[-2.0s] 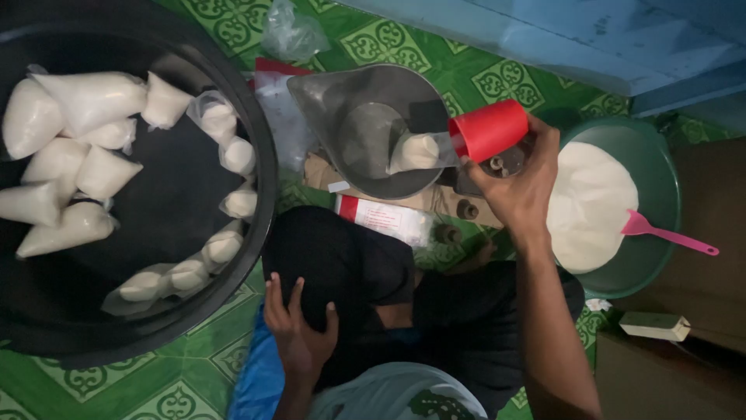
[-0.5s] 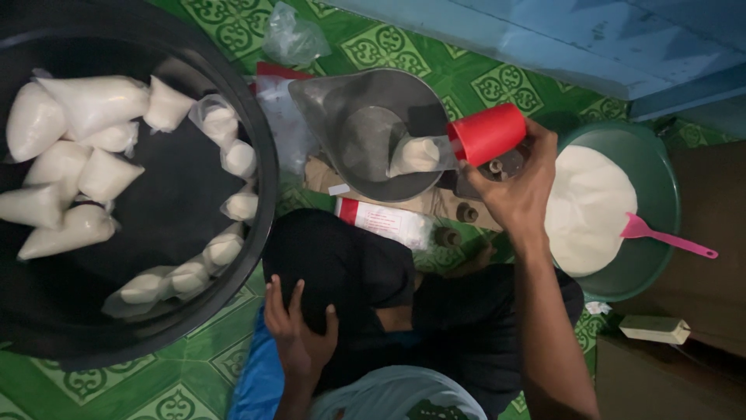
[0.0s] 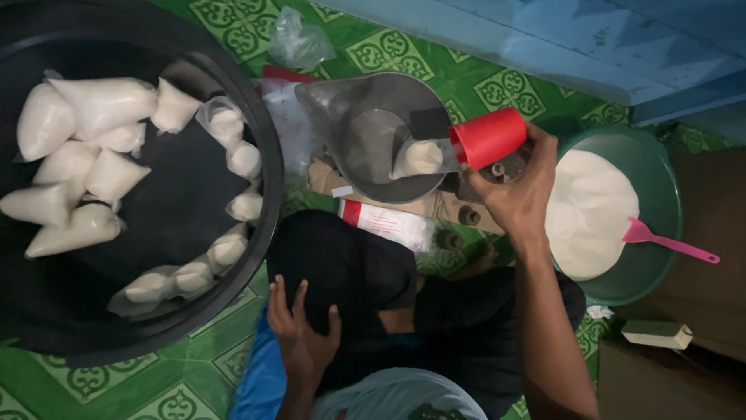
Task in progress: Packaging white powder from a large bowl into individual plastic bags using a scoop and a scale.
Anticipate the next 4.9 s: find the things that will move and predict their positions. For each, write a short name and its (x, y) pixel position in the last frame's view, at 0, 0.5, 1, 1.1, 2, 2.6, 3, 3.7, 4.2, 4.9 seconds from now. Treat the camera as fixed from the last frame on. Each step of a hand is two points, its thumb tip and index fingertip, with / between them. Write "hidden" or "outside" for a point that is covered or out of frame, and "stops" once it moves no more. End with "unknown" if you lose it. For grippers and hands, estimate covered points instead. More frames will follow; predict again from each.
right hand: (466, 166)/(522, 127) (474, 166)/(520, 130) (470, 169)/(516, 121) (470, 169)/(514, 120) (468, 171)/(510, 119) (481, 161)/(524, 125) (474, 164)/(528, 129) (469, 165)/(523, 127) stops

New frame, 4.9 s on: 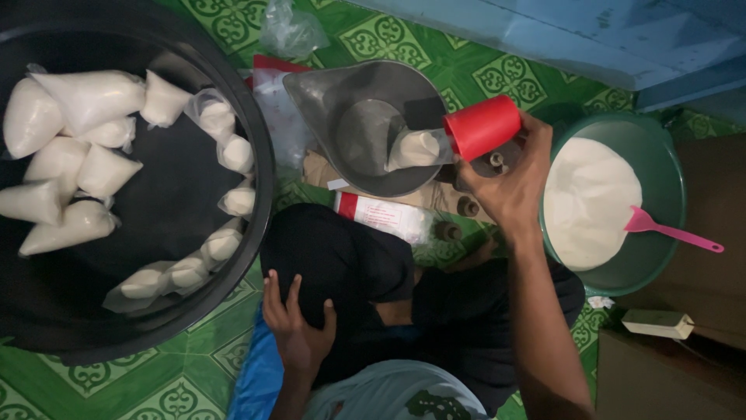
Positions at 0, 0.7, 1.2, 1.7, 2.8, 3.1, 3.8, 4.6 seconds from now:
right hand: (462, 157)/(515, 114) (484, 149)/(527, 118) (471, 154)/(524, 118) (459, 159)/(512, 117) (480, 152)/(524, 124) (475, 154)/(523, 121) (457, 160)/(512, 119) (454, 160)/(511, 120)

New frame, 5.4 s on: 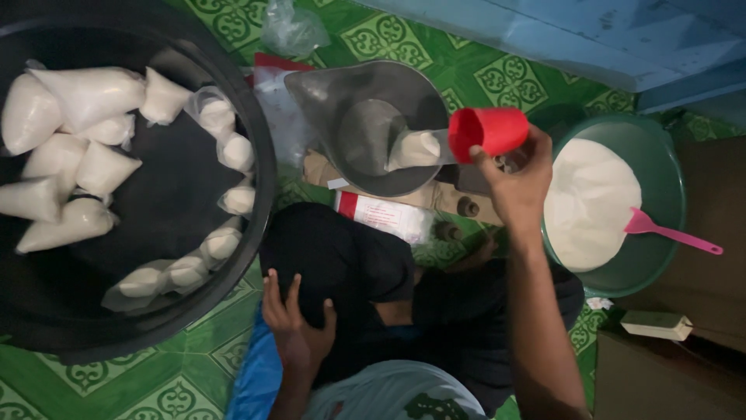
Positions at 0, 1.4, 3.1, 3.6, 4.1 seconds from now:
red plastic cup: (487, 132) (610, 233) (604, 212) (633, 208) (655, 179)
left hand: (326, 302)/(298, 277) (341, 323)/(315, 298) unknown
right hand: (475, 151)/(518, 125) (642, 253)/(616, 233) (603, 213)/(609, 222) (643, 214)/(643, 220) (666, 189)/(678, 184)

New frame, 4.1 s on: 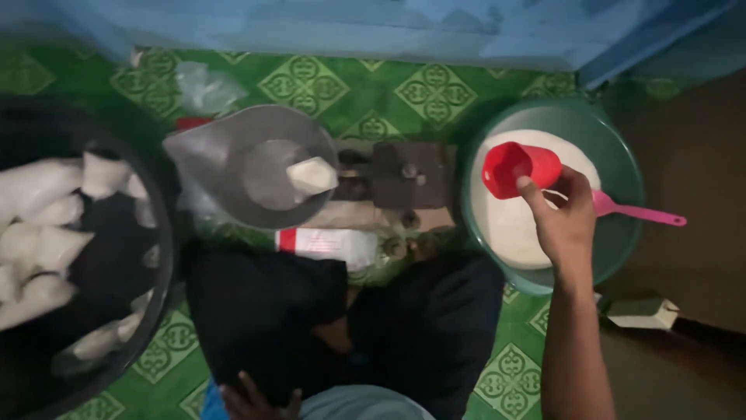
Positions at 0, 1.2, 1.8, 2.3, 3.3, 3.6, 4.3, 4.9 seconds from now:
red plastic cup: (520, 169) (307, 155) (297, 158) (294, 160) (339, 155) (318, 158) (293, 162) (306, 159)
right hand: (525, 179)/(550, 170) (300, 188)/(332, 140) (294, 189)/(317, 143) (291, 192)/(314, 145) (334, 172)/(366, 143) (310, 184)/(345, 144) (290, 194)/(311, 149) (297, 188)/(330, 146)

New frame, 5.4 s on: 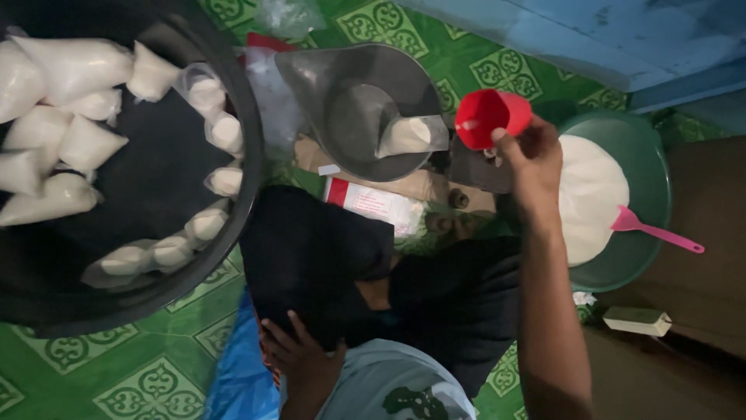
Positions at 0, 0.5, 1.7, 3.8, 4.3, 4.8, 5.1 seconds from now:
red plastic cup: (492, 118) (493, 117) (470, 118) (567, 212) stops
left hand: (343, 344)/(289, 314) (343, 342)/(289, 313) (343, 344)/(288, 314) (342, 301)/(296, 311) (394, 268)/(380, 239) (426, 185)/(434, 159) (437, 154)/(441, 129)
right hand: (499, 133)/(519, 117) (480, 138)/(530, 112) (455, 140)/(504, 113) (613, 245)/(619, 254) (550, 217)/(549, 224) (502, 124)/(506, 116) (453, 127)/(456, 100)

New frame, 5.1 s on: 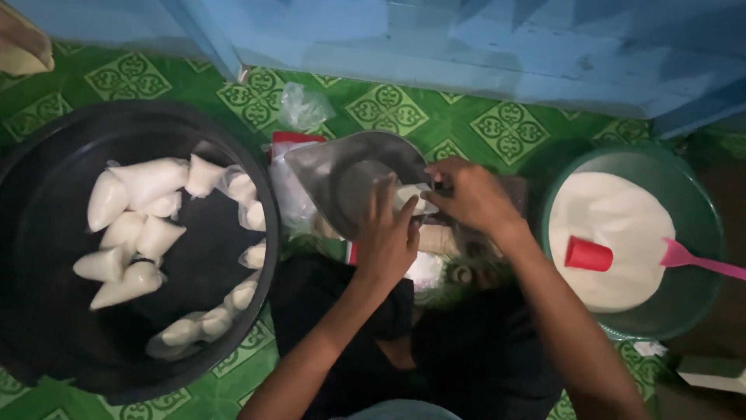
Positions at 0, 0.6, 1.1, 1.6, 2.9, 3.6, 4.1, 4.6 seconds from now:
small clear bag of white powder: (415, 198) (414, 197) (411, 193) (396, 211) (204, 409) (167, 276) (166, 299) (170, 313)
left hand: (414, 223)/(415, 201) (410, 218)/(407, 207) (401, 219)/(401, 212) (392, 250)/(371, 240) outside (196, 409)/outside (213, 403)/outside (209, 404)/outside
right hand: (427, 196)/(428, 172) (419, 180)/(413, 181) (425, 182)/(418, 178) (402, 210)/(400, 200) outside (93, 318)/(98, 314) (120, 316)/(122, 309) (127, 337)/(135, 335)

